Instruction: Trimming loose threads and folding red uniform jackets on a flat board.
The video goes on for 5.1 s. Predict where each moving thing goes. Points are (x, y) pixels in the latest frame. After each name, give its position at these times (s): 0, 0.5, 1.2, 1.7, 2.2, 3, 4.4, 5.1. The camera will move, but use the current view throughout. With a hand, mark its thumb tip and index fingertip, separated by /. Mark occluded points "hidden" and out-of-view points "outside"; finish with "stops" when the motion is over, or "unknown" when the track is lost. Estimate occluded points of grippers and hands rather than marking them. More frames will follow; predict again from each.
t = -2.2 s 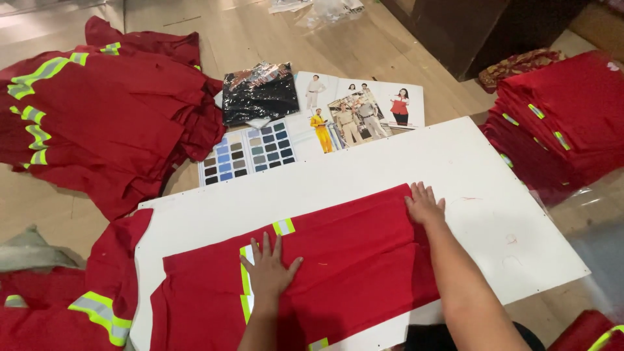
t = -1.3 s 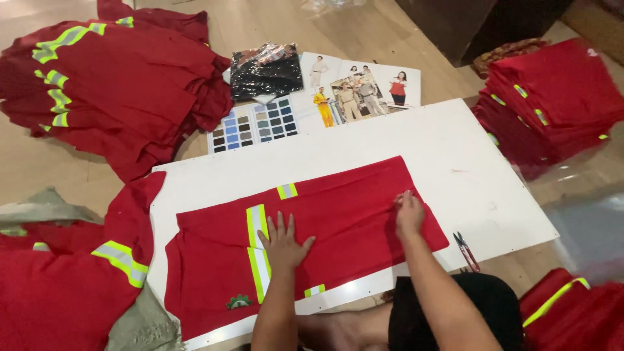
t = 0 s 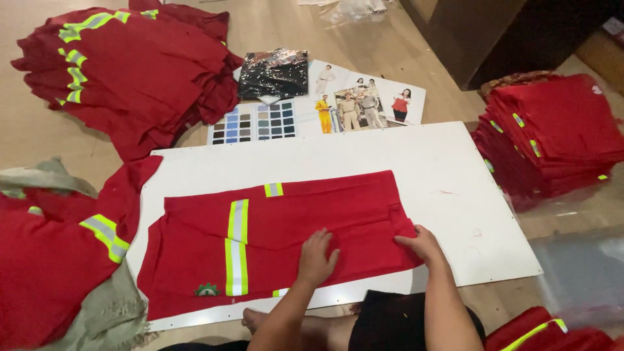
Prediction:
red polo uniform shirt with reflective stripes: (285, 244) (269, 242) (253, 243) (257, 244) (257, 244) (255, 243) (258, 245) (252, 245)
left hand: (337, 251)/(329, 234) (361, 209)/(357, 208) (328, 227)/(316, 214) (336, 249)/(332, 230) (332, 246)/(331, 229) (352, 235)/(346, 234) (211, 277)/(215, 254) (201, 266)/(202, 270)
right hand: (391, 241)/(405, 231) (375, 247)/(384, 216) (336, 246)/(343, 223) (330, 209)/(338, 190) (330, 212)/(341, 192) (357, 257)/(373, 246) (287, 313)/(290, 290) (287, 311)/(289, 295)

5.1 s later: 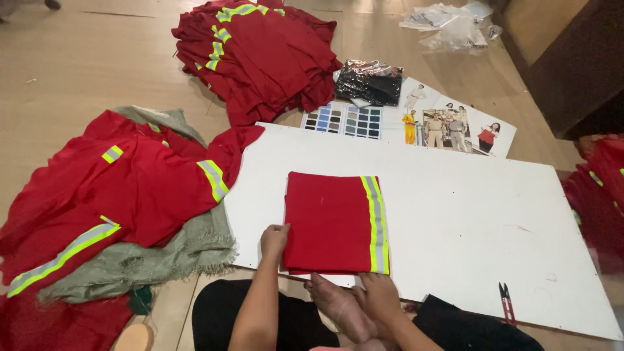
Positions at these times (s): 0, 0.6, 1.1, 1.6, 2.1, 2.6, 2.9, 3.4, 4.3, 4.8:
red polo uniform shirt with reflective stripes: (335, 223) (337, 223) (364, 218) (375, 210) (379, 231) stops
left hand: (288, 228)/(285, 233) (295, 256)/(289, 254) (353, 277)/(346, 280) (314, 196)/(305, 192) (331, 259)/(326, 259) (334, 240)/(329, 251) (333, 242)/(325, 252) (338, 262)/(328, 272) (330, 238)/(330, 242) (331, 206)/(328, 218)
right hand: (357, 290)/(361, 276) (391, 273)/(388, 253) (436, 221)/(436, 213) (396, 256)/(405, 252) (440, 258)/(441, 256) (429, 262)/(432, 265) (429, 257)/(430, 260) (435, 259)/(432, 262) (440, 248)/(437, 248) (429, 218)/(427, 227)

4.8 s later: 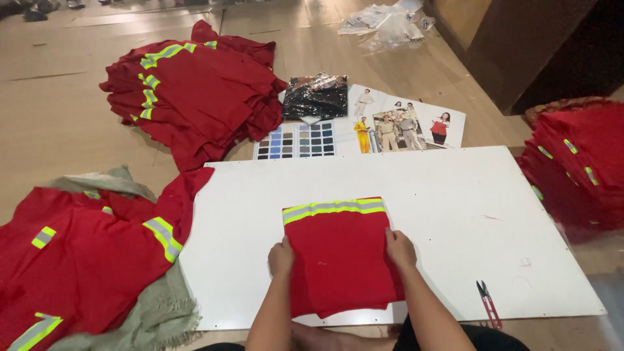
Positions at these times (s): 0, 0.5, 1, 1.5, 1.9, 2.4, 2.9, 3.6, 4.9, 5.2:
red polo uniform shirt with reflective stripes: (341, 255) (338, 256) (337, 256) (336, 257) (335, 253) (339, 254) (339, 254) (342, 252) (330, 234) (330, 245)
left hand: (286, 238)/(287, 249) (297, 221)/(292, 214) (322, 222)/(307, 211) (286, 204)/(281, 217) (283, 202)/(280, 215) (325, 214)/(324, 202) (288, 216)/(279, 211) (293, 239)/(291, 232) (281, 265)/(283, 273) (278, 276)/(277, 282)
right hand: (387, 230)/(388, 238) (373, 214)/(381, 204) (350, 215)/(362, 202) (373, 195)/(379, 205) (374, 194)/(378, 205) (329, 211)/(331, 199) (368, 207)/(379, 198) (379, 220)/(379, 212) (387, 243)/(388, 251) (388, 256)/(392, 262)

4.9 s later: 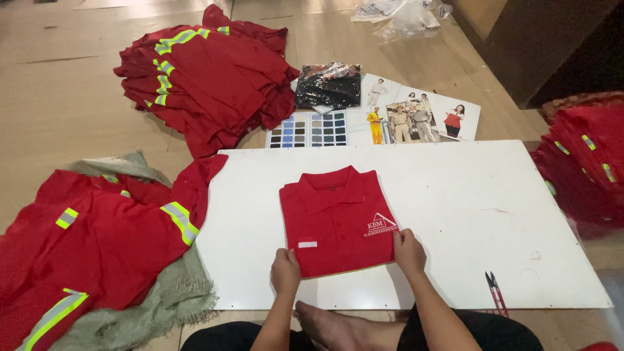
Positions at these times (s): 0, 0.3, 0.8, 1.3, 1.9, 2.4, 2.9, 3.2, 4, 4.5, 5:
red polo uniform shirt with reflective stripes: (339, 222) (339, 233) (337, 234) (337, 234) (337, 234) (337, 234) (337, 234) (339, 233) (341, 254) (333, 260) (159, 341)
left hand: (290, 251)/(292, 259) (287, 262)/(286, 268) (334, 245)/(310, 225) (307, 207)/(286, 196) (321, 226)/(304, 210) (311, 241)/(293, 229) (287, 263)/(272, 253) (289, 265)/(278, 259) (298, 253)/(297, 256) (288, 257)/(286, 245) outside
right hand: (396, 232)/(396, 240) (396, 245)/(400, 251) (343, 235)/(359, 217) (347, 200)/(362, 189) (341, 222)/(354, 204) (379, 239)/(396, 226) (401, 251)/(407, 243) (394, 253)/(400, 248) (393, 255)/(393, 253) (363, 249)/(368, 246) (179, 303)/(180, 289)

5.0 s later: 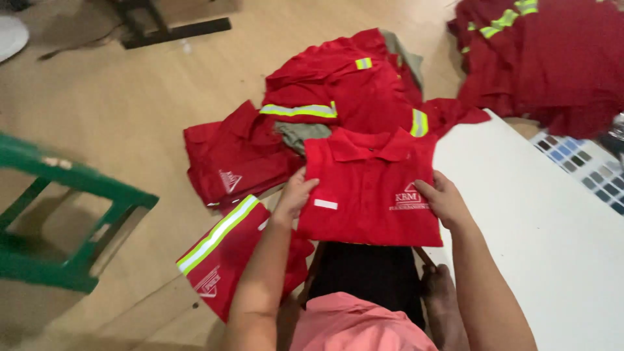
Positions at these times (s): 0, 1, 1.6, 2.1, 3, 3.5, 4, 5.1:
red polo uniform shirt with reflective stripes: (371, 190) (234, 261) (227, 271) (235, 267) hidden hidden hidden hidden
red polo uniform shirt with reflective stripes: (356, 93) (356, 93) (356, 93) (356, 93) (361, 106) (433, 198) (452, 226) (516, 280)
left hand: (317, 182)/(317, 167) (164, 279)/(169, 279) (216, 259)/(187, 249) (233, 238)/(210, 233) (356, 144)/(348, 145) (444, 309)/(452, 308) (448, 325)/(469, 298) (407, 210)/(412, 203)
right hand: (415, 184)/(418, 177) (282, 237)/(280, 222) (291, 249)/(291, 243) (316, 237)/(320, 227) (444, 277)/(472, 261) (522, 294)/(532, 288) (545, 299)/(541, 298) outside

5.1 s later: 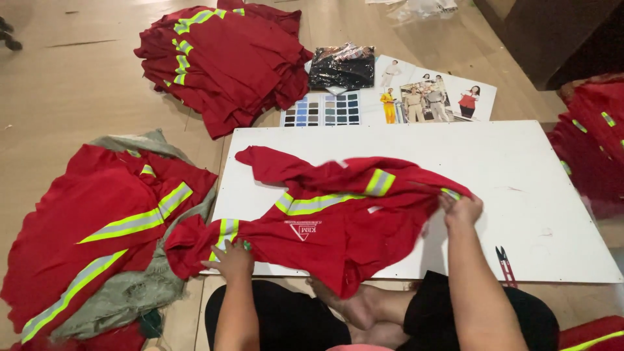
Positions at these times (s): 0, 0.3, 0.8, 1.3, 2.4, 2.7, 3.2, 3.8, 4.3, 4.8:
red polo uniform shirt with reflective stripes: (336, 214) (339, 201) (340, 211) (339, 215) (344, 225) (341, 225) (344, 227) (344, 227) (346, 225) (342, 220)
red-handled thread snips: (506, 267) (506, 267) (506, 267) (506, 267) (430, 229) (361, 248) (345, 246) (336, 243) (366, 225) (367, 237)
left hand: (239, 250)/(240, 239) (283, 233)/(277, 223) (305, 243)/(296, 247) (337, 227)/(335, 225) (319, 235)/(321, 231) (327, 249)/(325, 250) (318, 241)/(319, 242) (322, 242)/(324, 243) (333, 253)/(335, 246) (340, 244)/(335, 240)
right hand: (466, 197)/(474, 192) (441, 208)/(462, 198) (382, 236)/(387, 239) (450, 221)/(456, 223) (422, 229)/(422, 223) (358, 256)/(354, 241) (347, 253)/(352, 247) (341, 250)/(346, 248) (366, 232)/(366, 227) (368, 244)/(370, 237)

